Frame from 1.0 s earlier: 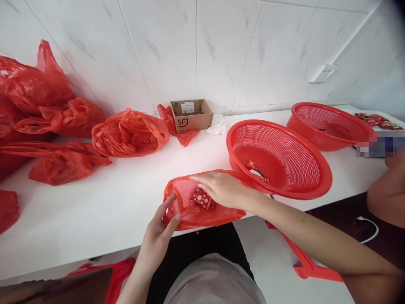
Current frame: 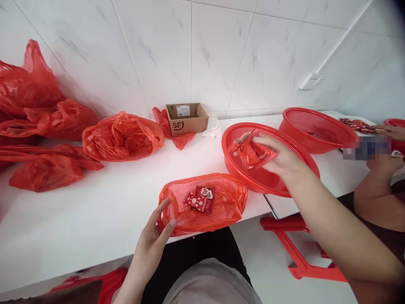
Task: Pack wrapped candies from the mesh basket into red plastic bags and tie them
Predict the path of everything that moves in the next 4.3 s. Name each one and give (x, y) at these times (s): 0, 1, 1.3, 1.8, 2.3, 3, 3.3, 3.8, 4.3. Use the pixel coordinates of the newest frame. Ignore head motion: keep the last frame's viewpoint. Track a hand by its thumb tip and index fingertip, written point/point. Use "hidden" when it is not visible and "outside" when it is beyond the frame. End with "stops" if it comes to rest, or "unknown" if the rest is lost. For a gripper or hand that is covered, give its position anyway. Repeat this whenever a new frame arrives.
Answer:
red plastic bag: (202, 205) (198, 208) (197, 208) (197, 209) (189, 212) (199, 207) (194, 205) (193, 203) (190, 203)
red mesh basket: (271, 158) (271, 158) (271, 158) (271, 158) (271, 158) (271, 158) (275, 165) (273, 141) (285, 145)
handful of red and gold candies: (253, 152) (200, 200) (198, 202) (193, 199) (183, 210) (186, 207) stops
left hand: (174, 216)/(170, 199) (170, 216)/(166, 198) (166, 217)/(160, 198) (170, 221)/(162, 199) (154, 219)/(144, 197) (175, 212)/(178, 203) (165, 210)/(162, 199) (159, 210)/(151, 201) (151, 216)/(146, 206)
right hand: (250, 140)/(240, 144) (207, 178)/(208, 183) (206, 191)/(204, 185) (192, 199)/(188, 188) (188, 220)/(178, 194) (232, 204)/(220, 192) (260, 212)/(248, 198) (255, 159)/(248, 155) (232, 183)/(233, 169)

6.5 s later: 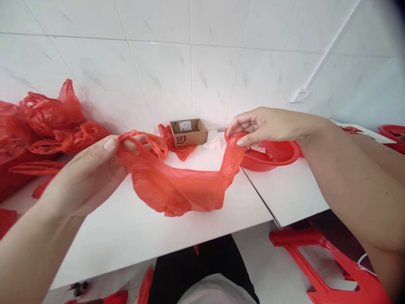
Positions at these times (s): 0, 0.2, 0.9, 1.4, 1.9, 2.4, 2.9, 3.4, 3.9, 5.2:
red plastic bag: (180, 186) (179, 196) (166, 210) (177, 207) (189, 202) (186, 209) (180, 204) (183, 203) (182, 193) (184, 194)
right hand: (237, 145)/(229, 143) (209, 149)/(199, 145) (176, 176)/(174, 165) (182, 171)/(178, 178) (201, 161)/(201, 168) (197, 171)/(204, 180) (192, 180)/(196, 183) (195, 181)/(200, 188) (192, 179)/(200, 180) (197, 182)/(197, 178)

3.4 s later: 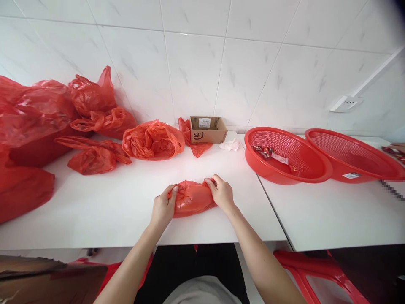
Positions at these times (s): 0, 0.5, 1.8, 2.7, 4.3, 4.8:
red plastic bag: (191, 198) (192, 187) (193, 189) (198, 192) (71, 176) (89, 172)
left hand: (176, 186)/(180, 189) (176, 175)/(179, 173) (179, 184)/(185, 174) (177, 182)/(170, 193) (65, 165)/(69, 162) (106, 158)/(102, 145)
right hand: (206, 178)/(210, 186) (203, 176)/(211, 179) (207, 180)/(209, 176) (221, 169)/(227, 179) (222, 169)/(224, 170) (222, 169)/(224, 171)

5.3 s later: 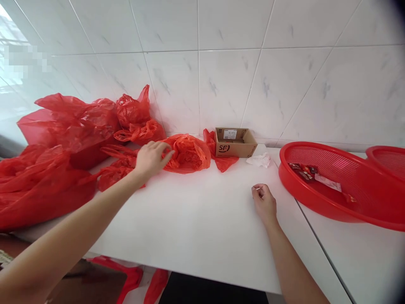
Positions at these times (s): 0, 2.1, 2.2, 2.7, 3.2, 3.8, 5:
red plastic bag: hidden (239, 209) (250, 203) (257, 209) (255, 209) (253, 207) (239, 216)
crumpled red plastic bag: hidden hidden hidden (233, 183) (211, 181) (193, 133) (199, 158)
right hand: (253, 189)/(254, 191) (257, 217)/(252, 213) (263, 217)/(258, 211) (257, 222)/(257, 209) (259, 219)/(261, 208) (257, 218)/(258, 210) (250, 232)/(246, 223)

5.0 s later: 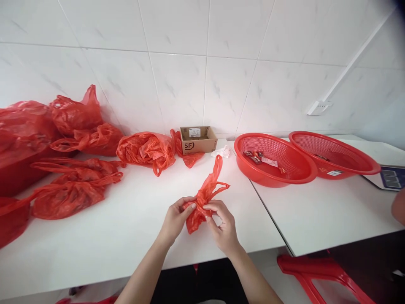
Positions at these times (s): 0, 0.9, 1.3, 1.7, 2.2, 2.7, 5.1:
red plastic bag: (202, 203) (196, 223) (192, 230) (193, 213) (185, 205) (183, 232) (195, 226)
left hand: (193, 203)/(193, 198) (175, 218)/(176, 197) (178, 225)/(171, 197) (178, 220)/(180, 207) (189, 233)/(194, 230) (162, 212)/(170, 205) (158, 216)/(172, 215)
right hand: (211, 213)/(206, 207) (205, 208)/(200, 207) (189, 224)/(186, 198) (210, 205)/(211, 186) (206, 205)/(209, 187) (198, 231)/(186, 230) (255, 178)/(255, 174)

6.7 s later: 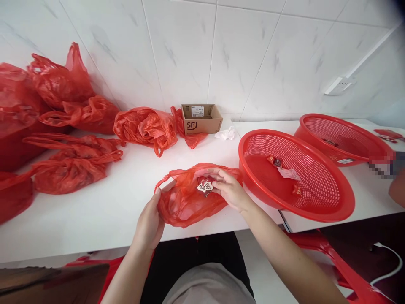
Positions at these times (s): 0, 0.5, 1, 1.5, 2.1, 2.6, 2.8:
dark red candy packets with white labels: (205, 186) (203, 190) (203, 197) (203, 193) stops
pink wrapped candy with small candies: (287, 171) (287, 171) (287, 171) (287, 171) (287, 171) (281, 163) (278, 159)
left hand: (160, 186)/(174, 183) (158, 188)/(172, 185) (158, 190)/(172, 186) (159, 190)/(173, 187) (163, 190)/(175, 187) (157, 195)/(171, 190) (155, 195)/(169, 189)
right hand: (212, 181)/(207, 172) (214, 186)/(200, 175) (199, 196)/(197, 181) (207, 180)/(197, 177) (275, 161)/(275, 151) (271, 163)/(270, 159) (276, 150)/(272, 150)

